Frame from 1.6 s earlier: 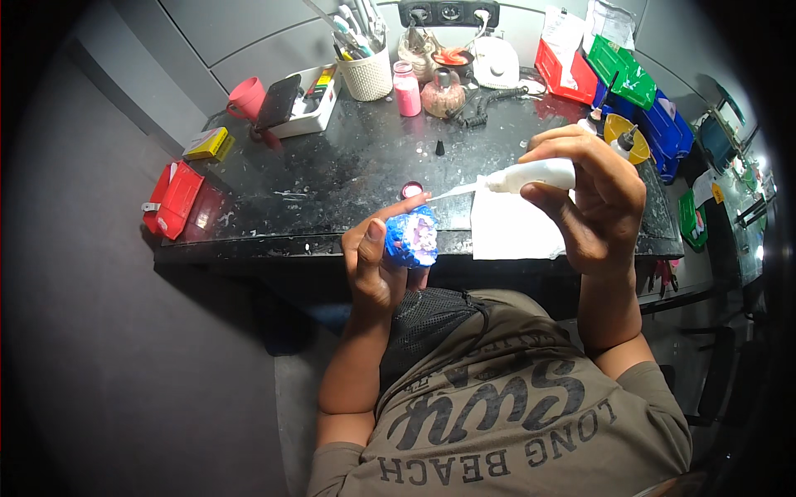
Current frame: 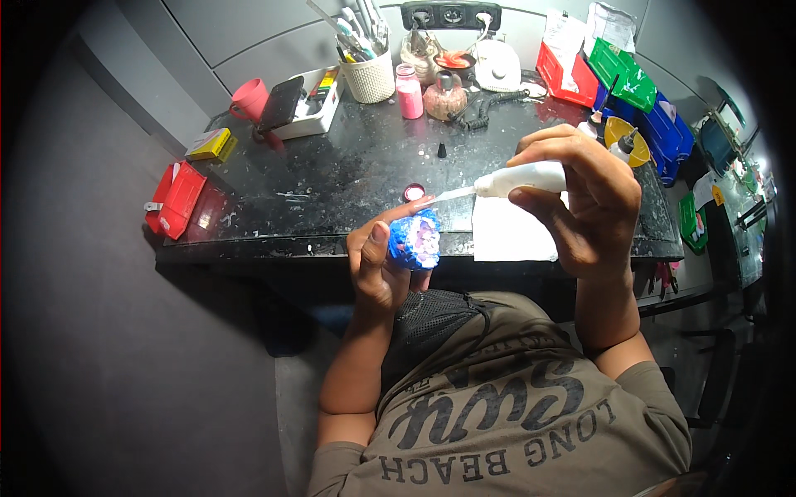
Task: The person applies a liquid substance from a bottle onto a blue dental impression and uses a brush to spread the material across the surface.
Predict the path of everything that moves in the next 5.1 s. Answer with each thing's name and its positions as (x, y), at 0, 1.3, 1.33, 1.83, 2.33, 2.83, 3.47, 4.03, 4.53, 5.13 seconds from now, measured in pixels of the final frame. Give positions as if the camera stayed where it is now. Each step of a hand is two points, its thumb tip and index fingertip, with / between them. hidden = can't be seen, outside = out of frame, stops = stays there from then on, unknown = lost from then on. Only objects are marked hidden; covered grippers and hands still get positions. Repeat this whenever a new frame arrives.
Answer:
blue dental impression: (414, 240) (415, 236) (415, 236) (415, 236) (416, 230) (420, 222) stops
small dropper bottle with long thin nozzle: (524, 180) (535, 191) (535, 191) (534, 187) (547, 196) (554, 191) (555, 182) (557, 182) stops
left hand: (372, 218)/(428, 202) (371, 227)/(418, 194) (371, 228)/(419, 195) (370, 231)/(418, 195) (382, 233)/(406, 184) (406, 245)/(389, 173) (428, 261)/(390, 180) (434, 264)/(392, 184) (435, 264)/(394, 188) (429, 259)/(396, 184)
right hand: (514, 198)/(521, 161) (525, 205)/(536, 168) (524, 205)/(535, 167) (522, 200)/(535, 163) (533, 209)/(549, 174) (541, 203)/(557, 167) (545, 193)/(560, 157) (547, 191)/(561, 160) (545, 200)/(561, 166) (543, 198)/(560, 165)

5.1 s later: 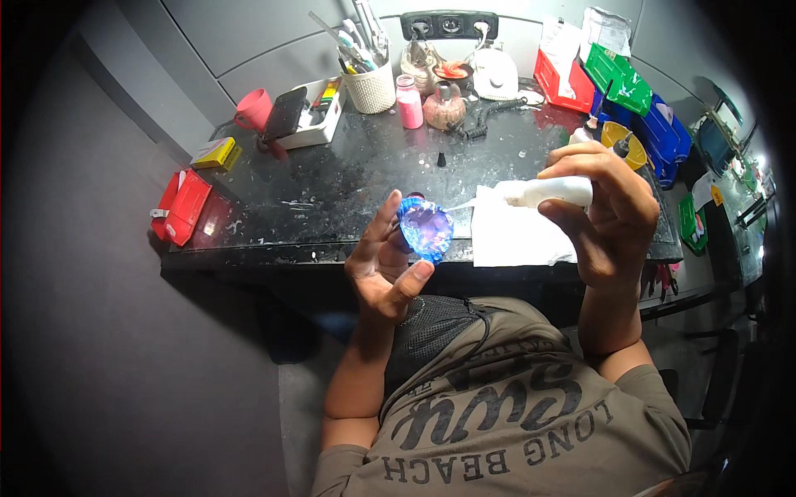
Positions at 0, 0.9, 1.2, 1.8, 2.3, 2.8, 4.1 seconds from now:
blue dental impression: (425, 229) (417, 246) (417, 247) (419, 250) (418, 251) (395, 239) (412, 243)
small dropper bottle with long thin nozzle: (551, 193) (537, 196) (536, 196) (526, 191) (523, 193) (538, 166) (549, 181)
left hand: (429, 264)/(397, 192) (379, 227)/(431, 208) (372, 225)/(429, 211) (379, 224)/(436, 213) (376, 225)/(436, 214) (344, 220)/(408, 200) (370, 221)/(426, 205)
right hand: (536, 202)/(552, 170) (525, 208)/(538, 175) (525, 207)/(537, 173) (513, 201)/(525, 169) (506, 206)/(521, 174) (532, 173)/(536, 154) (545, 189)/(548, 164)

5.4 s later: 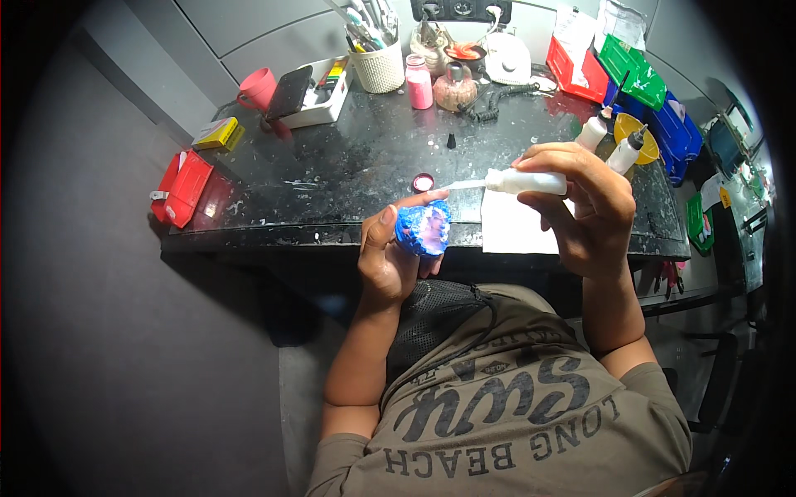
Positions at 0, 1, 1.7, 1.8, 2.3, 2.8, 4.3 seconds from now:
blue dental impression: (423, 229) hidden (405, 221) (405, 221) (407, 221) (424, 224) (428, 231)
small dropper bottle with long thin nozzle: (527, 183) (549, 155) (561, 128) (560, 126) (560, 124) (556, 145) (525, 159)
right hand: (523, 194)/(526, 162) (546, 167)/(549, 137) (552, 133)/(559, 113) (550, 131)/(557, 111) (547, 129)/(554, 110) (546, 150)/(550, 126) (515, 171)/(522, 143)

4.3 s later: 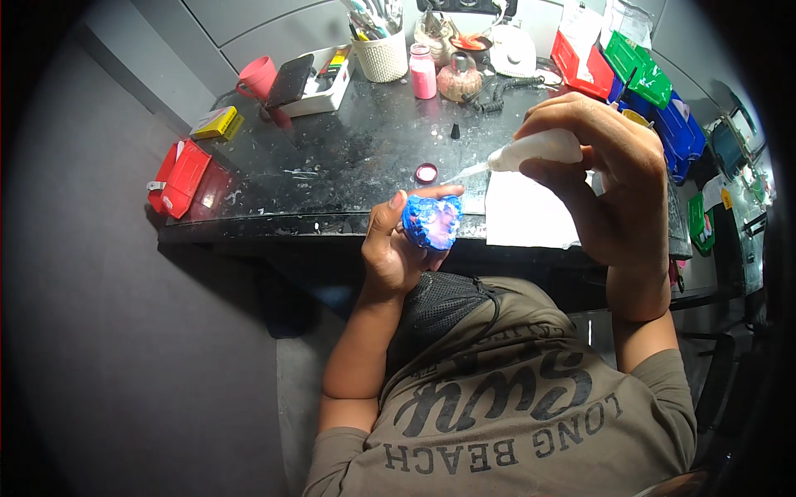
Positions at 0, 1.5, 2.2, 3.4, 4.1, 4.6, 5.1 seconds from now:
blue dental impression: (433, 221) (440, 211) (445, 209) (446, 206) (428, 193) (405, 192) (424, 190)
small dropper bottle with long thin nozzle: (537, 150) (578, 174) (592, 177) (584, 184) (555, 101) (517, 140) (528, 144)
left hand: (390, 186)/(455, 191) (410, 225)/(426, 161) (444, 250)/(414, 164) (454, 246)/(415, 175) (393, 191)/(415, 157) (368, 176)/(401, 158) (389, 178)/(416, 160)
right hand: (526, 161)/(534, 134) (559, 188)/(575, 150) (571, 187)/(586, 150) (565, 197)/(582, 160) (559, 104)/(550, 83) (512, 147)/(523, 123) (442, 15)/outside

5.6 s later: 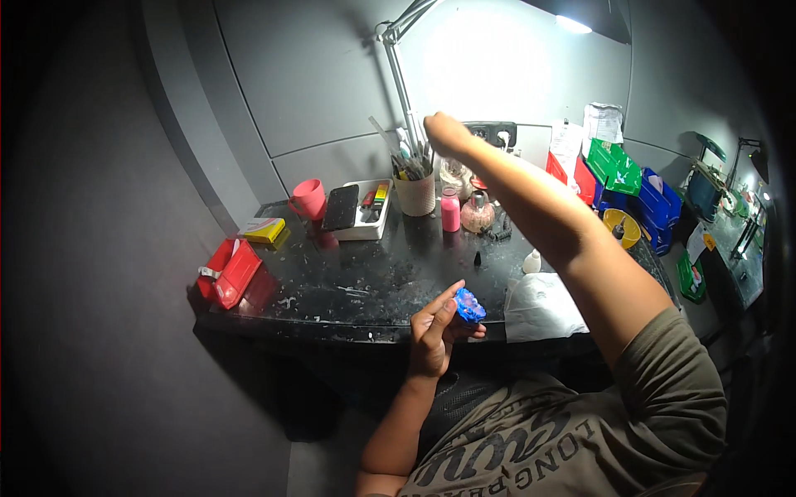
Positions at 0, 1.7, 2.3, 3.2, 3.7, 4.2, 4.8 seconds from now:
blue dental impression: (468, 307) (494, 348) (491, 350) (487, 364) (486, 365) (475, 347) (488, 351)
thin metal spatula tool: hidden (559, 323) (557, 320) (576, 335) (587, 308) (573, 288) (599, 284)
left hand: (450, 297)/(464, 281) (481, 333)/(490, 313) (476, 333)/(490, 317) (456, 338)/(504, 341) (458, 333)/(502, 347) (464, 342)/(468, 317) (486, 376)/(468, 317)
right hand: (439, 127)/(436, 127) (522, 341)/(528, 329) (519, 340)/(524, 329) (537, 348)/(537, 336) (554, 325)/(553, 316) (568, 307)/(581, 302) (607, 303)/(623, 301)

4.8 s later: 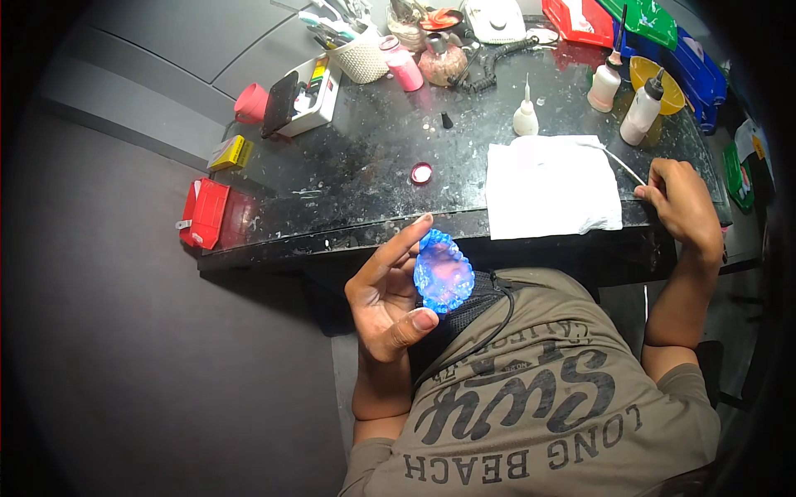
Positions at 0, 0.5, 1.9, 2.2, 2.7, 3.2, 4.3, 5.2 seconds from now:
blue dental impression: (443, 272) (437, 278) (436, 240) (429, 232) (442, 216) (442, 215) stops
thin metal spatula tool: (627, 168) (626, 169) (664, 202) stops
large squeeze bottle with black nozzle cap: (641, 114) (641, 114) (674, 97) (663, 81) (567, 170) (539, 141) (493, 135) (506, 137)
left hand: (431, 317)/(420, 218) (421, 322)/(402, 215) (403, 260)/(416, 189) (391, 240)/(409, 182) (409, 214)/(431, 172) (410, 215)/(431, 172) (390, 196)/(414, 163) (465, 234)/(411, 170)
right hand: (642, 187)/(663, 191) (642, 183)/(662, 188) (687, 112)/(670, 82) (691, 92)/(664, 67) (531, 186)/(544, 139) (476, 171)/(505, 117) (445, 170)/(452, 124) (458, 173)/(479, 123)

